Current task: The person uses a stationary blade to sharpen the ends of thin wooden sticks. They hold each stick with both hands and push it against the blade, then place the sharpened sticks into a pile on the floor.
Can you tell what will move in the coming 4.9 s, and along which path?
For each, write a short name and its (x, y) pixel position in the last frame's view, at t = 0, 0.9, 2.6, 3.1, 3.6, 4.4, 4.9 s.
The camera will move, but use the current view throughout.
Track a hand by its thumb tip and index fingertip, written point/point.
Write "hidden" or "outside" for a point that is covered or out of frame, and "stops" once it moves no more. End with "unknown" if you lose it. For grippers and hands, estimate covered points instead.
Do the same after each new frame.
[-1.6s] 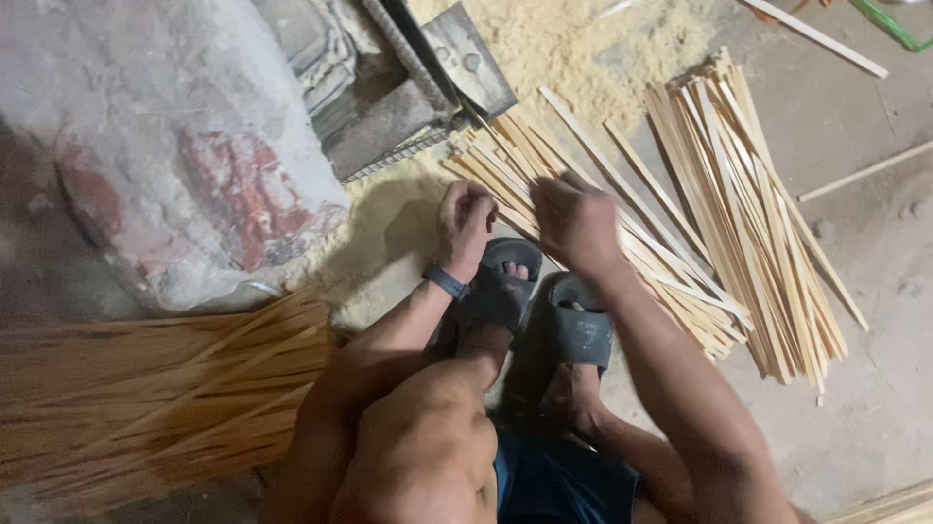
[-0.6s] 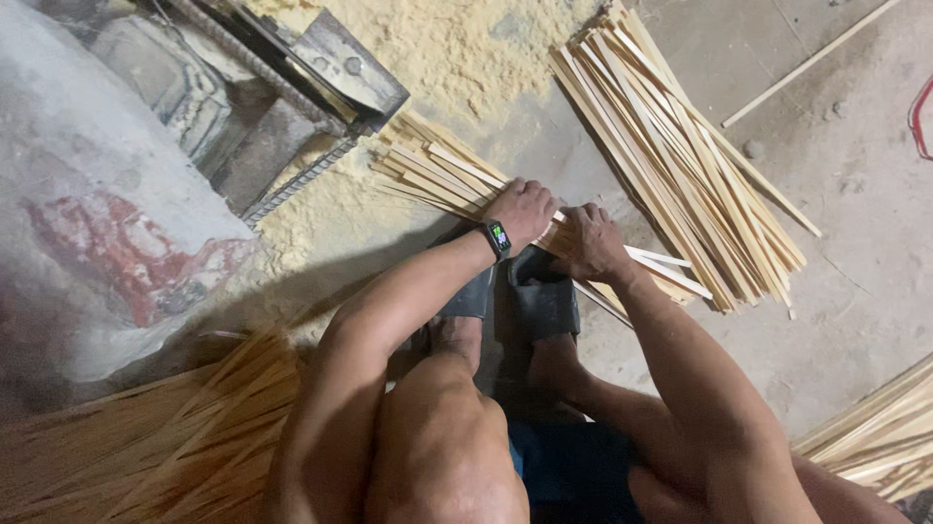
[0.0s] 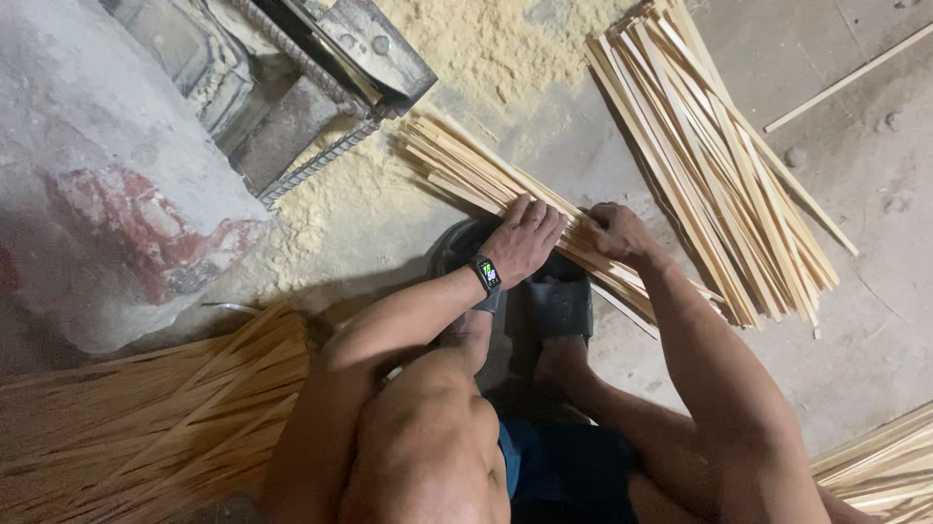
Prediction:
bundle of thin wooden sticks: (557, 221) (562, 223) (744, 94) (690, 55) (717, 92) (734, 132) (650, 395)
left hand: (543, 243)/(561, 210) (544, 229)/(569, 189) (637, 142)/(640, 123) (664, 159)/(676, 37) (685, 137)/(702, 14) (618, 182)/(612, 127) (532, 358)/(518, 197)
right hand: (587, 221)/(587, 225) (608, 211)/(611, 206) unknown

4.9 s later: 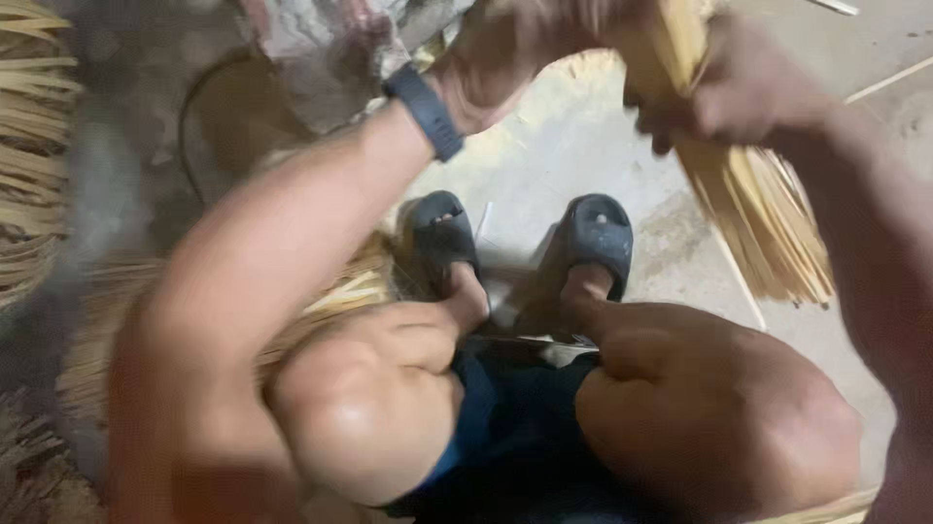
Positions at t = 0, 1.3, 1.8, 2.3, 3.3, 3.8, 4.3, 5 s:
bundle of thin wooden sticks: (700, 109) (553, 195) (552, 186) (549, 188) (546, 185) (544, 163) (546, 176) (552, 189)
thin wooden stick: hidden hidden hidden hidden hidden (546, 19) (584, 32) (584, 32)
left hand: (610, 110)/(606, 25) (512, 122)/(520, 113) (519, 114)/(527, 113) (512, 120)/(520, 116) (508, 123)/(512, 109) (503, 113)/(510, 87) (518, 100)/(519, 110) (514, 118)/(525, 118)
right hand: (648, 114)/(639, 100) (525, 72)/(525, 74) (552, 119)/(550, 112) (518, 69)/(524, 81) (544, 79)/(541, 78) (555, 84)/(555, 75) (549, 135)/(546, 133) (537, 83)/(538, 81)

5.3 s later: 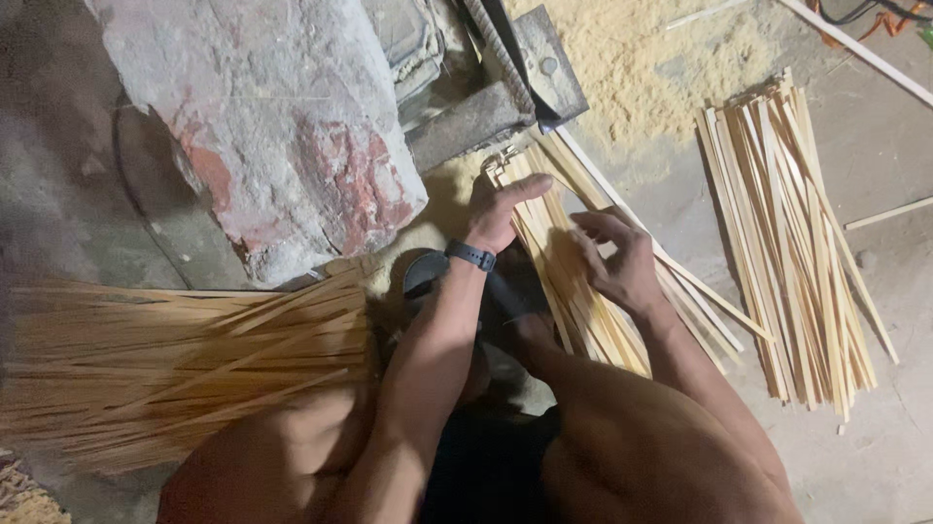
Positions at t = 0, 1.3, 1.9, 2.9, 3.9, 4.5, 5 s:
left hand: (542, 184)/(547, 175) (539, 173)/(550, 162) (546, 165)/(556, 165) (535, 187)/(544, 173) (539, 192)/(546, 179) (547, 177)/(554, 167) (533, 180)/(543, 166)
right hand: (581, 227)/(583, 216) (581, 195)/(579, 185) (581, 221)/(582, 205) (591, 216)/(590, 218) (588, 223)/(585, 213) (593, 204)/(597, 188) (562, 158)/(561, 160)

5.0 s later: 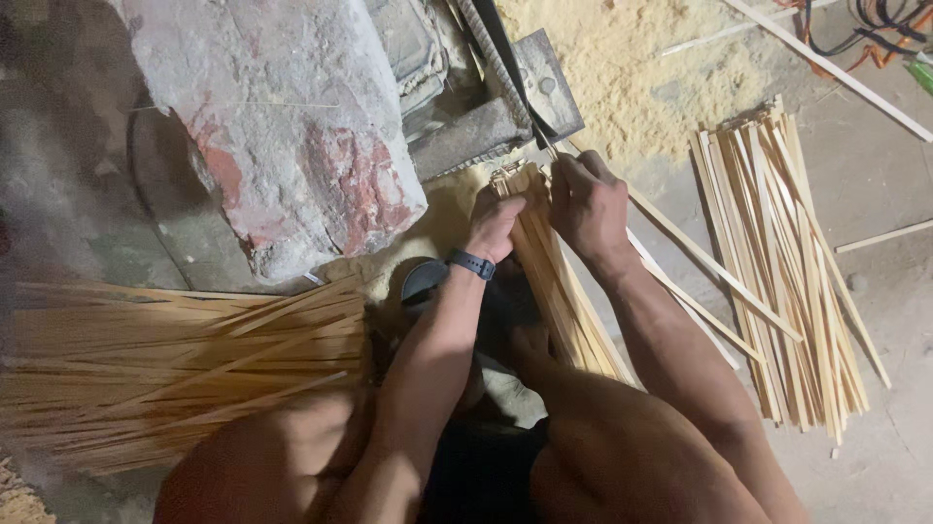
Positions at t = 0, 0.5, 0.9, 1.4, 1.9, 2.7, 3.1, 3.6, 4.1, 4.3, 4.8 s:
left hand: (531, 196)/(541, 183) (543, 193)/(547, 182) (536, 187)/(537, 178) (541, 206)/(546, 175) (524, 191)/(530, 186) (545, 181)/(560, 174) (529, 194)/(541, 176) (533, 195)/(547, 186) (530, 192)/(542, 184) (524, 186)/(527, 178) (544, 186)/(548, 176)
right hand: (559, 174)/(557, 176) (574, 226)/(571, 217) (557, 172)/(554, 166) (570, 248)/(570, 244) (576, 193)/(573, 194) (577, 242)/(577, 228) (568, 183)/(562, 178) (594, 240)/(611, 218) (578, 199)/(576, 196) (557, 184)/(556, 180) (585, 221)/(581, 208)

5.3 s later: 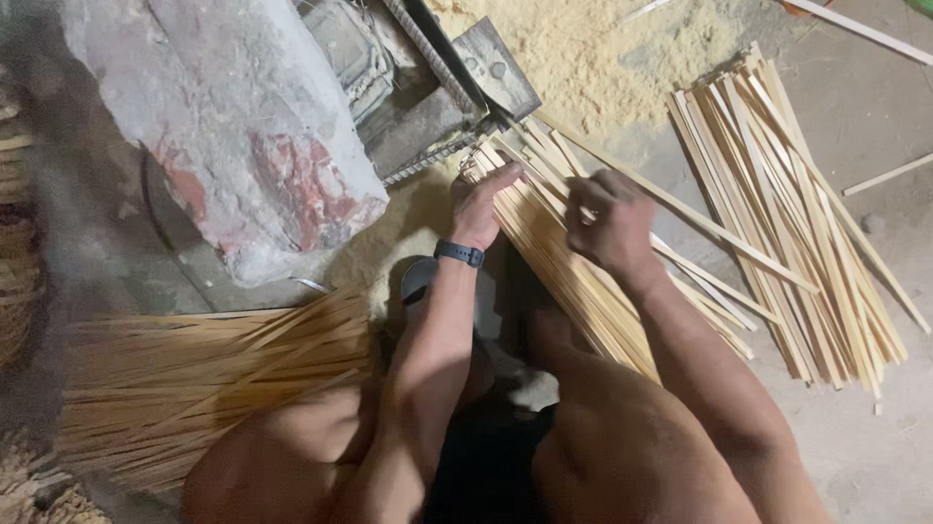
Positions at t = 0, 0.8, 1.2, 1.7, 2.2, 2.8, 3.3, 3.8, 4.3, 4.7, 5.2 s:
left hand: (517, 169)/(520, 161) (514, 170)/(520, 163) (506, 169)/(518, 161) (521, 176)/(520, 166) (503, 178)/(505, 178) (503, 188)/(500, 170) (515, 176)/(512, 160) (516, 180)/(517, 167) (499, 190)/(495, 170) (515, 176)/(489, 167) (515, 183)/(508, 171)
right hand: (570, 191)/(563, 176) (549, 177)/(544, 168) (528, 171)/(526, 158) (561, 203)/(560, 183) (528, 168)/(525, 151) (524, 168)/(528, 166) (552, 195)/(548, 180) (562, 201)/(558, 177) (527, 164)/(530, 159) (548, 194)/(548, 179) (560, 193)/(558, 176)

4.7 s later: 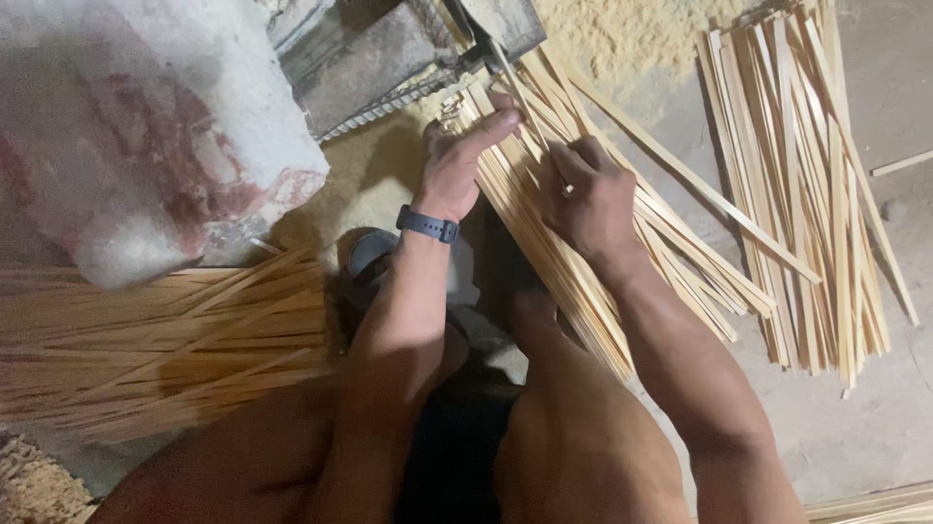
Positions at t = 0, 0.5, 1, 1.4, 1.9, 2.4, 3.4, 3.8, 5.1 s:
left hand: (502, 127)/(472, 111) (501, 134)/(494, 116) (480, 133)/(441, 110) (513, 133)/(486, 126) (501, 132)/(499, 98) (482, 134)/(446, 111) (498, 128)/(499, 109) (505, 120)/(513, 108) (499, 119)/(488, 110)
right hand: (540, 157)/(543, 138) (556, 159)/(555, 138) (500, 112)/(507, 105) (543, 173)/(541, 163) (546, 161)/(541, 151) (514, 102)/(515, 98) (538, 133)/(537, 134) (552, 156)/(554, 142) (548, 155)/(551, 149)

